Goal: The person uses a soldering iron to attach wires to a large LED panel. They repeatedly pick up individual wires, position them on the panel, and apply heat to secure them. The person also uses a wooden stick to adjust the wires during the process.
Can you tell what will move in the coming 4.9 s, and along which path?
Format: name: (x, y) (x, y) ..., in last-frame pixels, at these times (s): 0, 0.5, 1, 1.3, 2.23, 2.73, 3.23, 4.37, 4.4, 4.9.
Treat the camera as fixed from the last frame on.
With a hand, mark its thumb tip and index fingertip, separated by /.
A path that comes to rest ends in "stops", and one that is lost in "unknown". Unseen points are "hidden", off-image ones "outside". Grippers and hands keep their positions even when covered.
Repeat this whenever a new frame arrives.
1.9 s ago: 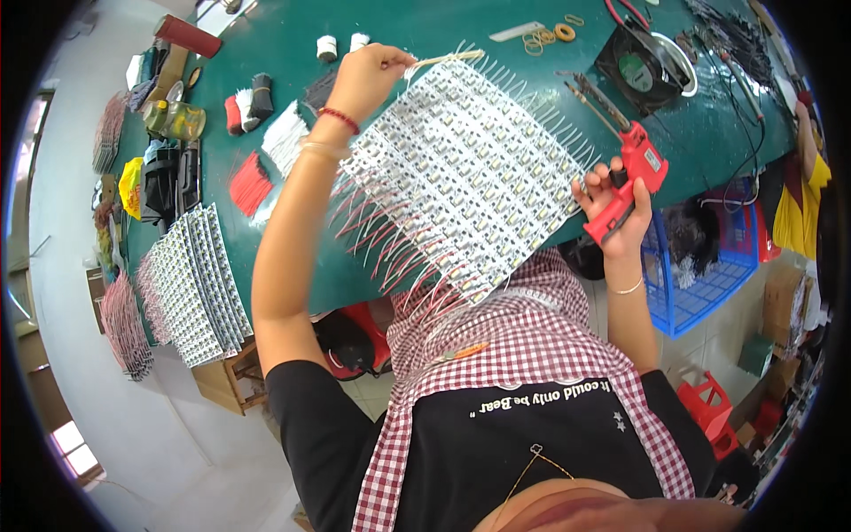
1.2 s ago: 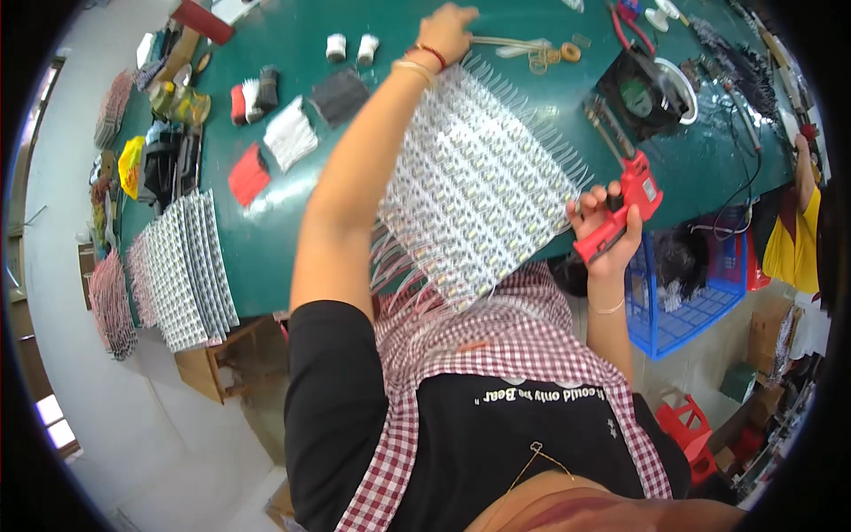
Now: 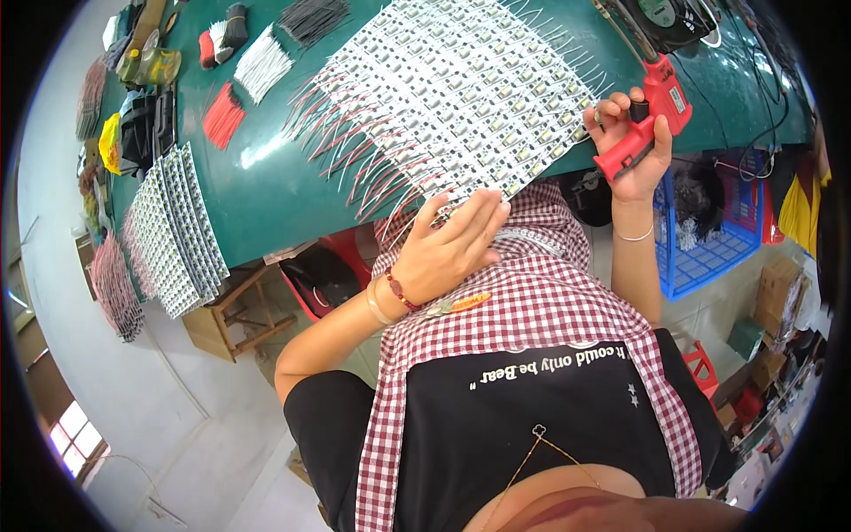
left hand: (499, 254)/(497, 208) (498, 246)/(500, 209) (509, 239)/(490, 190) (507, 244)/(487, 195) (495, 214)/(466, 154) (492, 219)/(461, 163) (474, 190)/(445, 143) (463, 181)/(437, 138) (462, 182)/(437, 139) (444, 164)/(418, 117)

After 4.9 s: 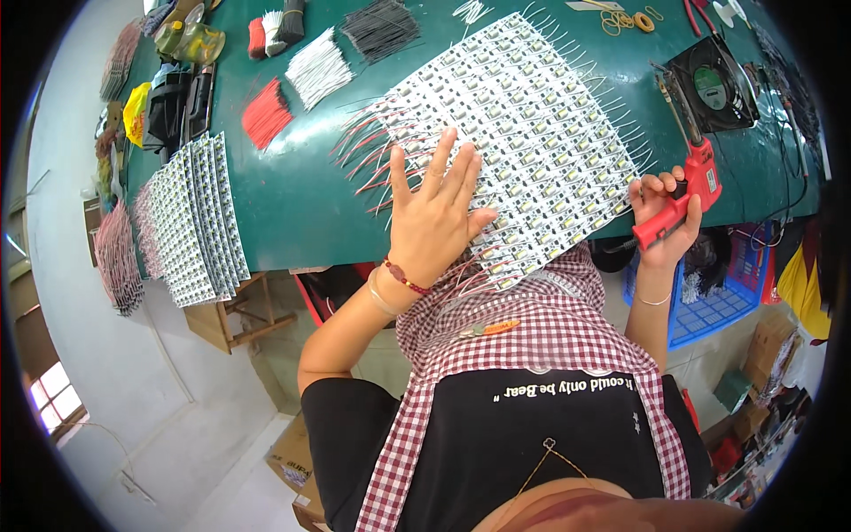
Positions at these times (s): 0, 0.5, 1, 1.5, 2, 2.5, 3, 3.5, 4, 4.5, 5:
red soldering gun: (701, 173) (701, 172) (703, 175) (702, 174) (714, 162) (681, 130) (685, 137) (694, 149) stops
left hand: (494, 209)/(475, 159) (490, 218)/(472, 176) (472, 196)/(457, 152) (469, 176)/(455, 131) (473, 147)/(448, 98) (457, 159)/(433, 111) (395, 82)/(382, 90) (401, 25)/(392, 9) (399, 18)/(395, 15) (393, 18)/(396, 13) (395, 21)/(398, 19)
right hand: (698, 202)/(681, 177) (697, 201)/(681, 178) (699, 201)/(682, 178) (699, 200)/(681, 177) (713, 191)/(694, 163) (682, 155)/(658, 133) (682, 165)/(660, 142) (687, 178)/(666, 155) stops

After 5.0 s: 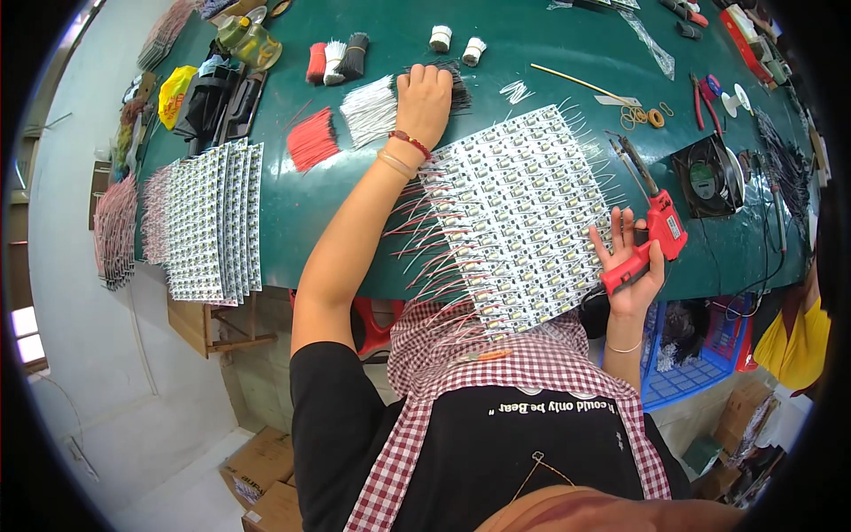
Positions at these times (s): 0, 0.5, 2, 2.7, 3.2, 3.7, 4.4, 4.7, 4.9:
red soldering gun: (666, 222) hidden (621, 173) (560, 187) (562, 196) (566, 198) (570, 218) stops
small bunch of black wires: (449, 77) (448, 78) (446, 133) (460, 152) (461, 152) (461, 152) (469, 163) stops
left hand: (442, 88)/(445, 87) (445, 92)/(446, 91) (440, 134)/(442, 129) (442, 162)/(453, 152) (443, 163)/(453, 152) (445, 163)/(453, 153) (451, 176)/(464, 161) stops

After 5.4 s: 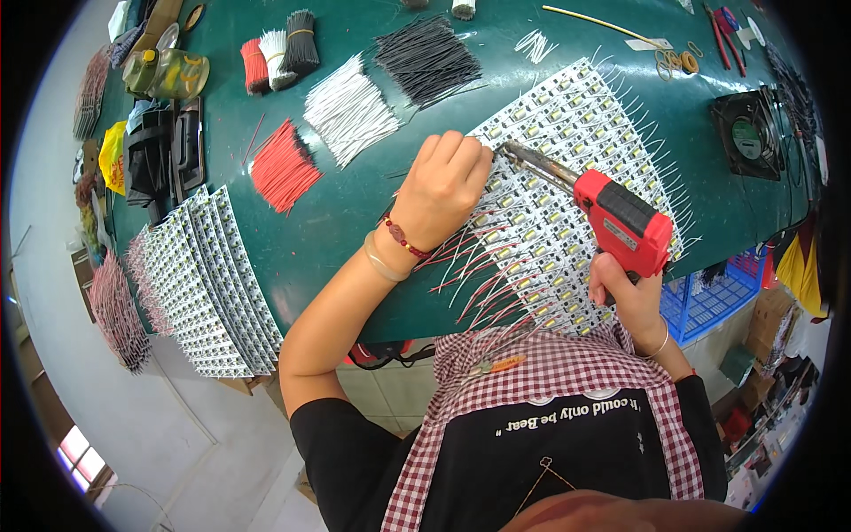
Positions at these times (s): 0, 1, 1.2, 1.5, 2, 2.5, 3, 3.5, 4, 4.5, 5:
red soldering gun: (618, 219) (629, 219) (643, 219) (656, 228) (633, 234) (631, 234) (637, 231) (629, 230) (628, 229) (657, 226) (630, 220)
small bunch of black wires: (493, 153) (493, 153) (493, 152) (502, 154) (508, 164) (512, 161) stops
left hand: (473, 171)/(488, 153) (473, 174)/(486, 154) (471, 170)/(486, 151) (481, 179)/(499, 157) (486, 184)/(498, 164) (491, 186)/(502, 164) (486, 180)/(502, 164) (491, 179)/(505, 163) (490, 177)/(505, 163) stops
right hand: (601, 254)/(592, 253) (606, 255)/(597, 236) (620, 254)/(606, 254) (636, 264)/(618, 233) (613, 271)/(603, 251) (611, 271)/(599, 255) (617, 269)/(605, 241) (612, 267)/(601, 253) (613, 266)/(602, 247) (634, 258)/(626, 271) (611, 257)/(608, 264)

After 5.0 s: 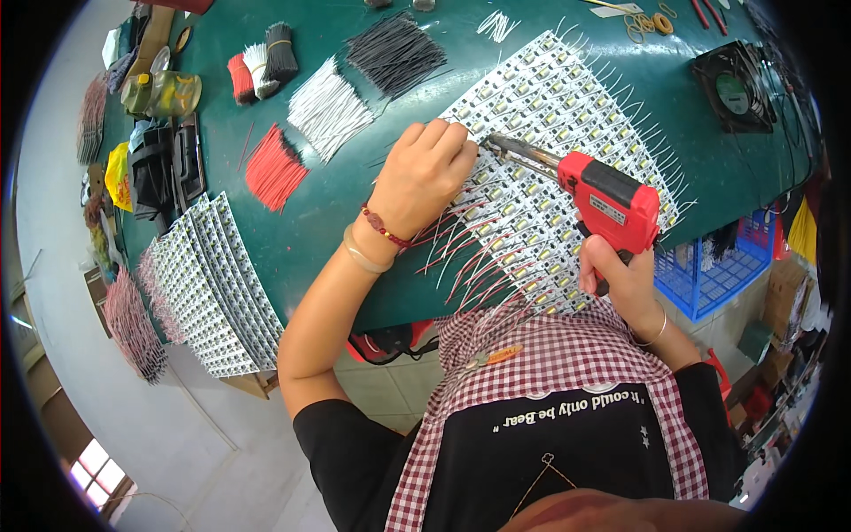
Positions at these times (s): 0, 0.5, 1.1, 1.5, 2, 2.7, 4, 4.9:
red soldering gun: (605, 198) (760, 206) (807, 186) (789, 195) (654, 214) (651, 235) (670, 209) (634, 216)
small bunch of black wires: (477, 144) (473, 149) (391, 185) (507, 197) (605, 265) (605, 265) (496, 167) (504, 159)
left hand: (458, 159)/(468, 149) (460, 164)/(472, 151) (377, 198)/(388, 182) (479, 206)/(496, 197) (594, 269)/(600, 263) (592, 271)/(589, 269) (482, 184)/(494, 173) (482, 182)/(500, 164)
right hand: (586, 237)/(584, 245) (752, 232)/(725, 195) (796, 184)/(789, 177) (770, 218)/(756, 182) (613, 268)/(613, 257) (606, 272)/(610, 251) (639, 246)/(630, 245) (611, 252)/(611, 241)

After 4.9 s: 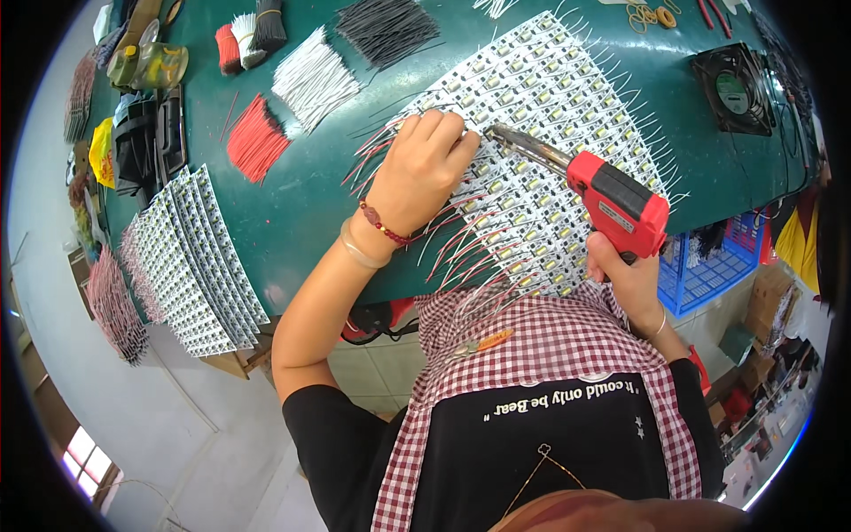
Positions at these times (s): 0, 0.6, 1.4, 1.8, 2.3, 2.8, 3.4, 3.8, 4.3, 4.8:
red soldering gun: (614, 201) (612, 213) (617, 212) (624, 215) (642, 227) (625, 232) (633, 235) (623, 235) (627, 237) (639, 233)
small bunch of black wires: (479, 134) (481, 140) (482, 140) (483, 141) (488, 143) (497, 154) (496, 153) (494, 149) stops
left hand: (454, 157)/(474, 139) (459, 160)/(476, 142) (459, 163)/(476, 145) (464, 162)/(479, 145) (466, 164)/(482, 146) (479, 178)/(488, 160) (472, 172)/(488, 156) stops
right hand: (587, 237)/(589, 225) (589, 239)/(587, 248) (593, 242)/(590, 255) (597, 243)/(594, 256) (613, 256)/(604, 251) (599, 263)/(592, 267) (605, 262)/(596, 263) (588, 270)/(591, 264) (597, 264)/(594, 280) (607, 260)/(602, 281)

